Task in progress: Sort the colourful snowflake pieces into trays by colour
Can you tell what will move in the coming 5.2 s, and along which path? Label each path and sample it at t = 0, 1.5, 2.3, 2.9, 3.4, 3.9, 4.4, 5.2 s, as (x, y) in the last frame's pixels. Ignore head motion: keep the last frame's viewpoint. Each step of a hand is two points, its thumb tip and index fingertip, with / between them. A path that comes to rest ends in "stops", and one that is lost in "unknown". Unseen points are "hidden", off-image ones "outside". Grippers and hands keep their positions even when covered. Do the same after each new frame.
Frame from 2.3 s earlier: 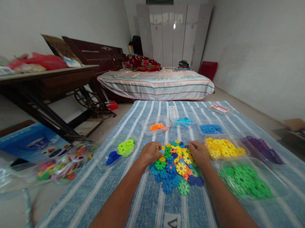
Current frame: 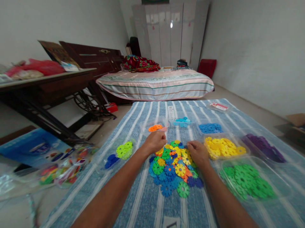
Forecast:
green snowflake piece: (158, 168) (158, 168) (200, 153) hidden hidden hidden hidden hidden
left hand: (165, 142)/(165, 144) (156, 162)/(154, 163) (197, 155)/(196, 154) (155, 164)/(156, 165) (157, 175)/(154, 173) (155, 170)/(152, 169) (202, 170)/(204, 173) (172, 171)/(170, 173)

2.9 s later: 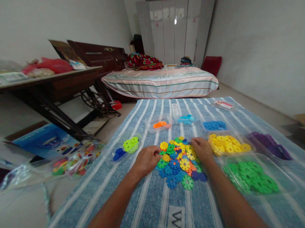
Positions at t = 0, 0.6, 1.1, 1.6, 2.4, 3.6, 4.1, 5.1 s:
blue snowflake piece: (174, 165) (174, 165) (174, 165) (174, 165) (176, 163) (181, 151) hidden hidden
left hand: (161, 157)/(161, 158) (162, 168)/(159, 166) (161, 163)/(158, 161) (207, 163)/(208, 166) (177, 164)/(175, 166) (180, 153)/(179, 156) (200, 128)/(200, 127) (158, 163)/(158, 159)

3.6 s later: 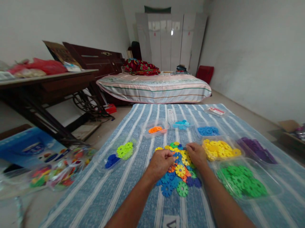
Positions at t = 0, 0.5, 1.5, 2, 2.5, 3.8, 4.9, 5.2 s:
left hand: (176, 159)/(175, 162) (195, 134)/(195, 133) (153, 169)/(154, 165) (153, 166)/(151, 166) (175, 123)/(174, 124) (153, 172)/(153, 168) (158, 157)/(158, 158) (160, 170)/(158, 169)

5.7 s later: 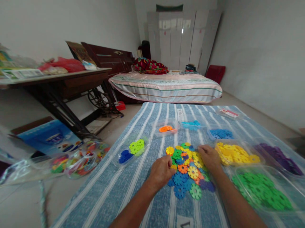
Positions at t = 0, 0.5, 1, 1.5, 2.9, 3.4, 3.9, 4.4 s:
left hand: (172, 171)/(170, 169) (172, 167)/(168, 166) (176, 159)/(174, 159) (218, 138)/(217, 138) (177, 156)/(180, 156) (165, 148)/(165, 146) (163, 150)/(162, 146) (162, 152)/(162, 148)

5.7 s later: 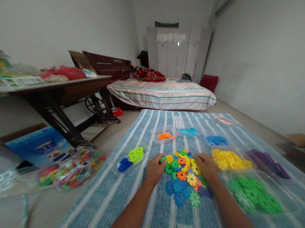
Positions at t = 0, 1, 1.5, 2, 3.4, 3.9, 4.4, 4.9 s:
left hand: (163, 161)/(165, 157) (165, 162)/(167, 158) (170, 163)/(173, 158) (167, 159)/(167, 156) (171, 166)/(171, 160) (166, 159)/(168, 164) (163, 157)/(160, 166) (164, 157)/(160, 166)
right hand: (197, 157)/(194, 158) (188, 162)/(185, 162) (175, 165)/(173, 160) (190, 165)/(188, 165) (181, 178)/(182, 168) (184, 162)/(181, 159) (183, 155)/(182, 157) (181, 157)/(183, 157)

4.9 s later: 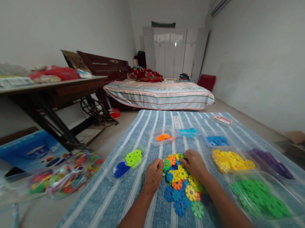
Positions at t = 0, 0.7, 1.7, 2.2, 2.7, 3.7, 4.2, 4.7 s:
left hand: (163, 161)/(160, 170) (164, 160)/(161, 170) (165, 160)/(164, 167) (165, 161)/(163, 169) (165, 161)/(162, 170) (166, 163)/(168, 162) (166, 164)/(168, 160) (165, 165)/(165, 159)
right hand: (181, 159)/(184, 159) (183, 163)/(181, 164) (259, 188)/(260, 191) unknown

